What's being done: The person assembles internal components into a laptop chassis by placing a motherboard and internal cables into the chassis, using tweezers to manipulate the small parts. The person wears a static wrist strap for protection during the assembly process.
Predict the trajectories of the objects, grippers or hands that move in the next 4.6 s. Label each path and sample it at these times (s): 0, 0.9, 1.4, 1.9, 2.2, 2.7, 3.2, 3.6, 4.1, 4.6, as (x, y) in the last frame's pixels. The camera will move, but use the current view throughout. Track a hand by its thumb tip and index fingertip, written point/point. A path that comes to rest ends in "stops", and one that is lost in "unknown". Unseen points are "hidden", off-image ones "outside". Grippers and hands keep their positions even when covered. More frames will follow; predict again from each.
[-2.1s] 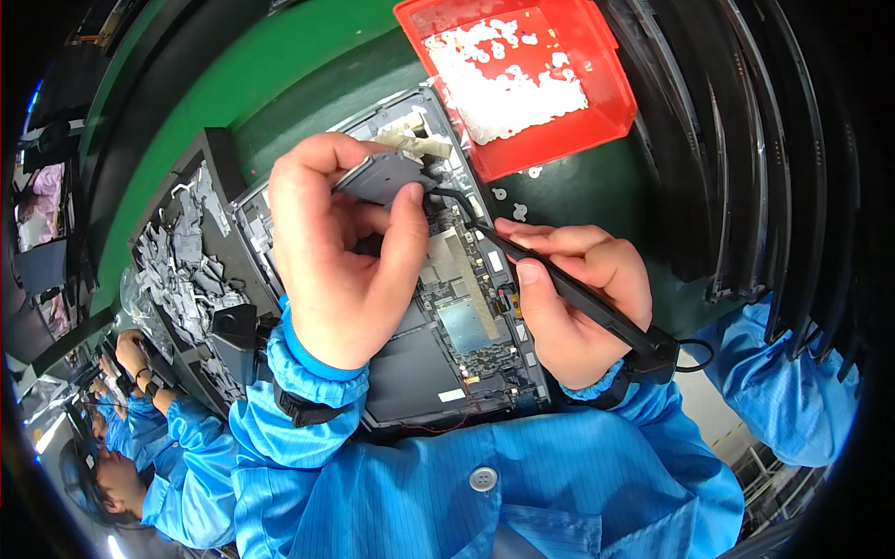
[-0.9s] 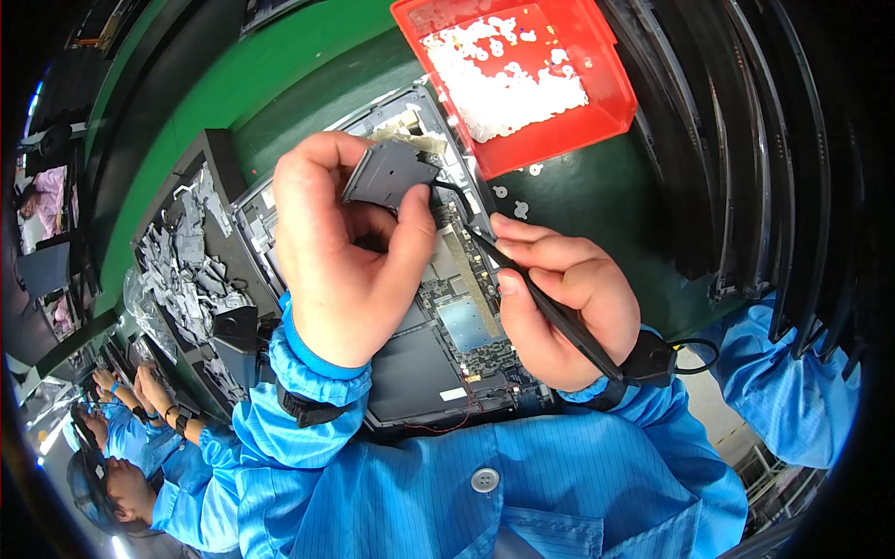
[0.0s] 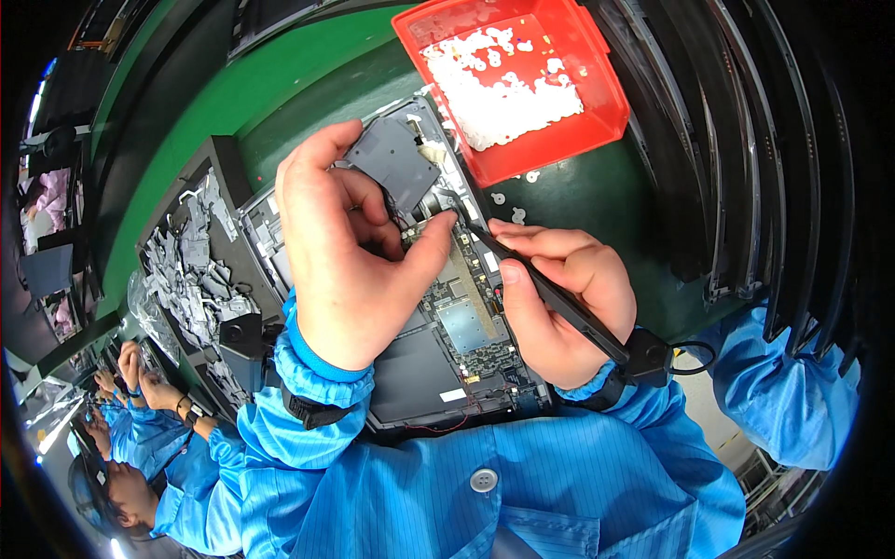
black tweezers: (551, 295) (596, 317) (575, 323) (584, 216) (563, 231) (552, 240) (705, 332) (653, 349) (527, 345) (536, 350)
gray laptop chassis: (415, 286) (415, 286) (382, 310) (168, 105) (171, 135) (155, 161) hidden hidden hidden hidden
gray laptop chassis: (287, 20) (287, 20) (287, 20) (287, 20) (287, 20) (237, 10) (235, 204) (368, 361) (376, 302) (376, 302)
small gray module with cable: (392, 162) (403, 153) (368, 145) hidden hidden hidden hidden hidden hidden hidden
left hand: (423, 221)/(352, 127) (309, 310)/(238, 261) (288, 330)/(277, 286) (173, 153)/(162, 157) (139, 168)/(127, 185) (250, 32)/(230, 55) (182, 93)/(202, 90) (309, 159)/(298, 140) (473, 330)/(474, 320) (475, 334)/(478, 321)
right hand: (495, 270)/(534, 270) (557, 291)/(561, 245) (546, 310)/(537, 277) (556, 185)/(554, 146) (532, 203)/(531, 162) (529, 210)/(525, 171) (714, 290)/(738, 225) (613, 311)/(599, 301) (496, 329)/(503, 323) (502, 336)/(504, 331)

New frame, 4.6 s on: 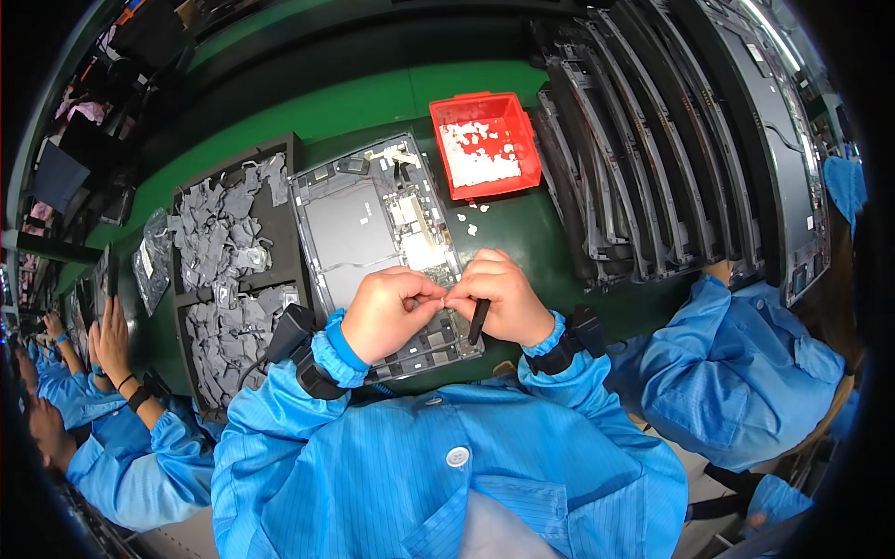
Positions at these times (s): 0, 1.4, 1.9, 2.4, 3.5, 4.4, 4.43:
black tweezers: (478, 319) (464, 318) (535, 285) (500, 306) (489, 325) stops
left hand: (434, 306)/(438, 294) (436, 304)/(437, 297) (426, 307)/(430, 296) (431, 304)/(439, 291) (417, 333)/(440, 310) (428, 335)/(444, 308) (425, 333)/(443, 307)
right hand: (454, 307)/(456, 298) (449, 304)/(461, 301) (499, 282)/(508, 272) (472, 312)/(484, 299) (463, 320)/(481, 314) stops

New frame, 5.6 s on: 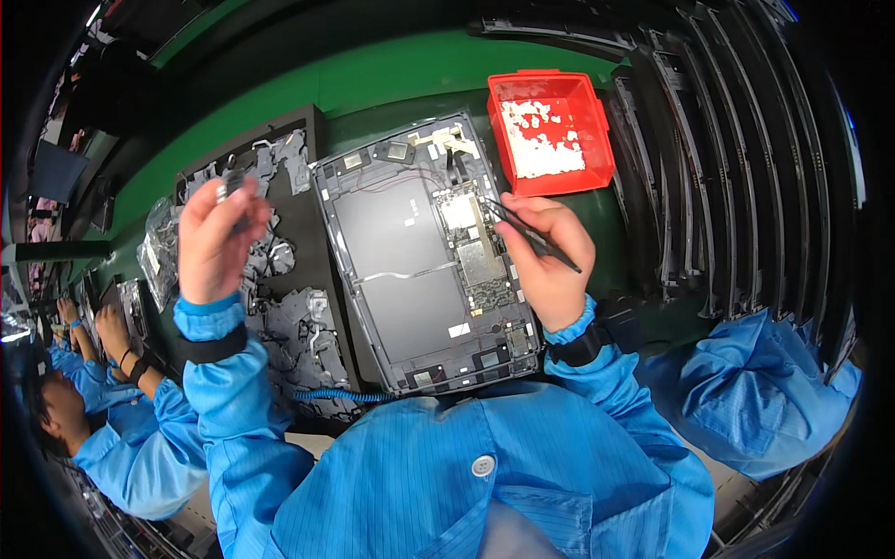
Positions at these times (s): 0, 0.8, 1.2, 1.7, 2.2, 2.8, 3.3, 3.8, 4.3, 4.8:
black tweezers: (534, 236) (546, 221) (548, 217) (549, 215) (548, 220) (520, 250) (518, 241) (572, 263) (563, 279) (565, 251)
gray laptop chassis: (424, 259) (424, 259) (424, 259) (424, 259) (424, 259) (424, 259) (424, 259) (424, 259) (412, 287) (242, 85)
small gray module with cable: (235, 186) (435, 140) (441, 142) (442, 146) (444, 147) (445, 154) (444, 154) (444, 144) (427, 157) hidden
left hand: (236, 198)/(244, 187) (444, 157)/(432, 130) (451, 157)/(438, 134) (450, 163)/(432, 142) (451, 165)/(434, 144) (455, 177)/(429, 143) (460, 194)/(428, 136) (354, 261)/(316, 209) (334, 247)/(330, 230) (213, 106)/(220, 110)
right hand: (501, 227)/(523, 218) (518, 220)/(537, 209) (519, 213)/(535, 207) (513, 205)/(529, 204) (510, 207)/(527, 206) (492, 227)/(518, 233) (490, 219)/(514, 226) (545, 234)/(535, 218) (534, 257)/(526, 240) (547, 225)/(544, 203)

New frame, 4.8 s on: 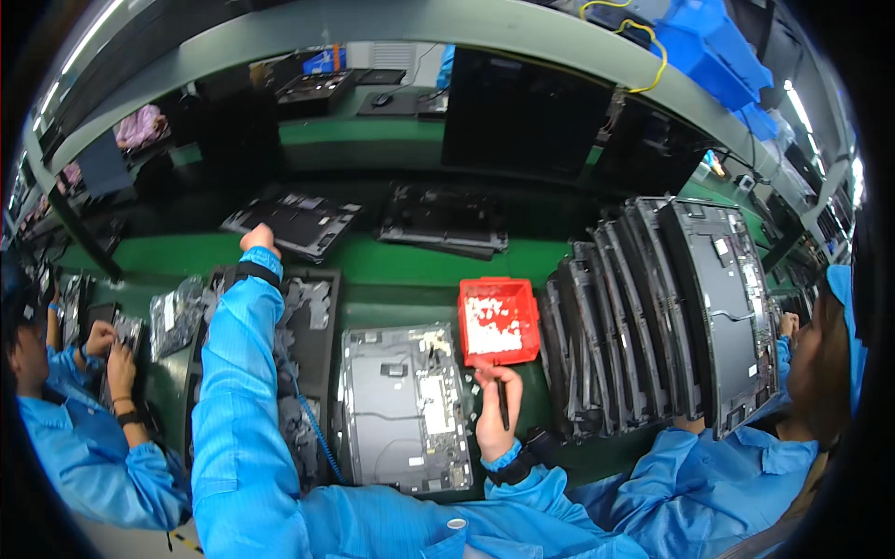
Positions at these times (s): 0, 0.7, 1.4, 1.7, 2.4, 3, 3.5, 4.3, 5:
black tweezers: (502, 402) (492, 408) (563, 421) (553, 429) (473, 469) (505, 422) (507, 452) (497, 461) (495, 470)
gray laptop chassis: (294, 224) (276, 236) (276, 236) (276, 236) (276, 236) (276, 236) (276, 236) hidden hidden
gray laptop chassis: (445, 215) (440, 214) (394, 357) (410, 398) stops
left hand: (260, 223)/(262, 229) (392, 210)/(379, 222) (349, 262)/(348, 269) (379, 318)/(368, 311) (446, 448)/(449, 442) (447, 446)/(451, 439) (438, 448)/(449, 443) (440, 466)/(453, 456) (437, 478)/(452, 466)
right hand: (490, 384)/(490, 368) (483, 393)/(485, 377) (562, 393)/(568, 375) (538, 400)/(529, 386) (461, 449)/(467, 446) (492, 417)/(497, 409) (481, 454)/(496, 444) (471, 458)/(491, 455) (471, 464)/(489, 460)

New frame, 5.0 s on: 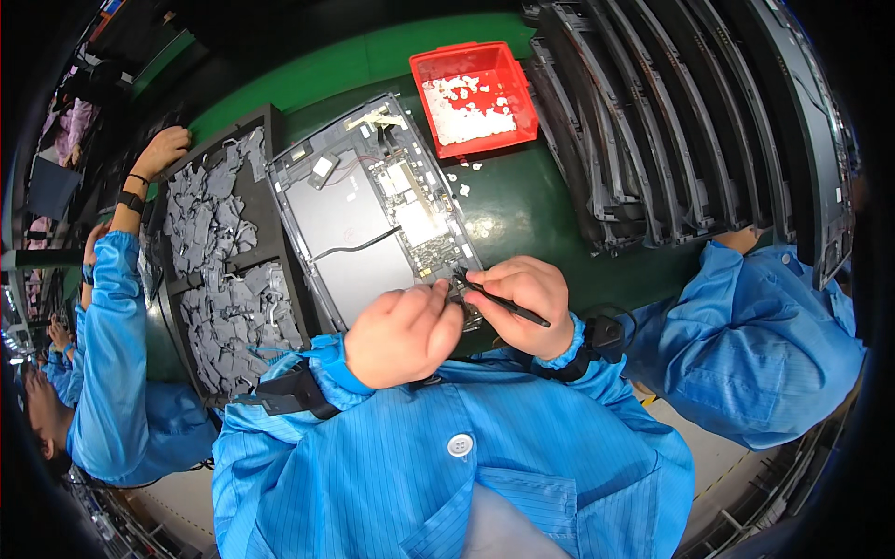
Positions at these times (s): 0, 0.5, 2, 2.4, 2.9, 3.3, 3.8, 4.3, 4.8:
black tweezers: (503, 303) (522, 296) (529, 286) (515, 258) (483, 193) (470, 185) (478, 179) (481, 185) (481, 187)
small gray module with cable: hidden hidden (250, 154) (260, 150) (211, 129) (356, 124) (364, 128) (369, 125) (374, 130)
left hand: (435, 322)/(449, 305) (447, 327)/(451, 310) (245, 174)/(246, 167) (272, 175)/(262, 161) (209, 142)/(203, 130) (363, 131)/(355, 117) (369, 134)/(364, 121) (377, 135)/(352, 110) (379, 138)/(371, 123)
right hand: (472, 297)/(492, 291) (481, 295)/(511, 286) (489, 287)/(520, 270) (480, 261)/(495, 242) (444, 192)/(468, 176) (434, 190)/(455, 178) (452, 179)/(466, 171) (449, 176)/(466, 179) (448, 180)/(469, 184)

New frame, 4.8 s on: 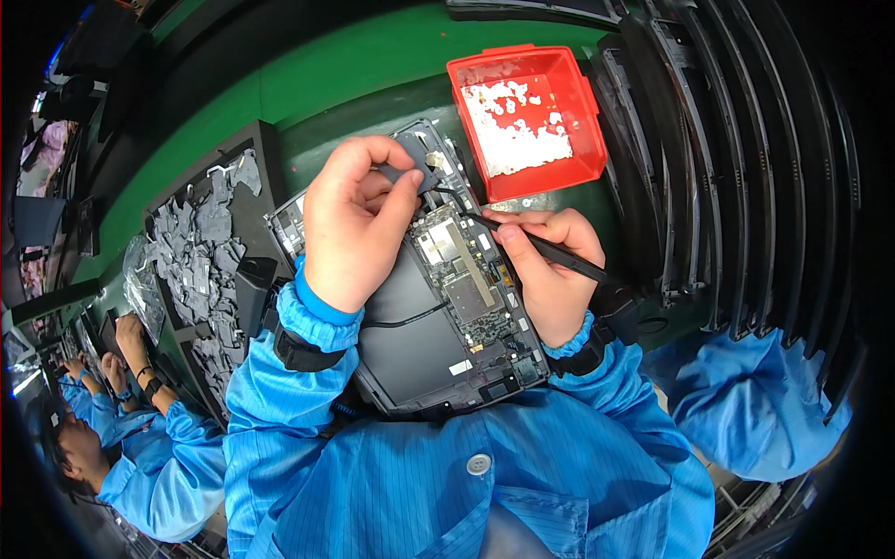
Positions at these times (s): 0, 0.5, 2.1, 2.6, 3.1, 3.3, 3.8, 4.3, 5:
black tweezers: (540, 246) (546, 247) (565, 255) (572, 297) (569, 238) (562, 240) (561, 235) (583, 251) (642, 332)
gray laptop chassis: (418, 284) (418, 284) (418, 284) (400, 314) (182, 81) (172, 108) (110, 204) stops
gray laptop chassis: (531, 7) (531, 7) (531, 7) (531, 7) (531, 7) (531, 7) outside outside (412, 312)
small gray module with cable: (407, 170) (408, 170) (412, 157) (415, 147) hidden hidden hidden hidden hidden
left hand: (413, 178)/(403, 160) (411, 178)/(402, 161) (361, 231)/(307, 167) (306, 311)/(270, 274) (206, 117)/(189, 119) (184, 103)/(167, 129) (397, 14)/(371, 25) outside (332, 166)/(322, 149)
right hand: (501, 233)/(525, 241) (502, 233)/(527, 240) (530, 240)/(539, 219) (540, 282)/(536, 251) (549, 207)/(549, 181) (541, 209)/(539, 185) (539, 208)/(537, 183) (579, 214)/(580, 185) (616, 282)/(595, 264)

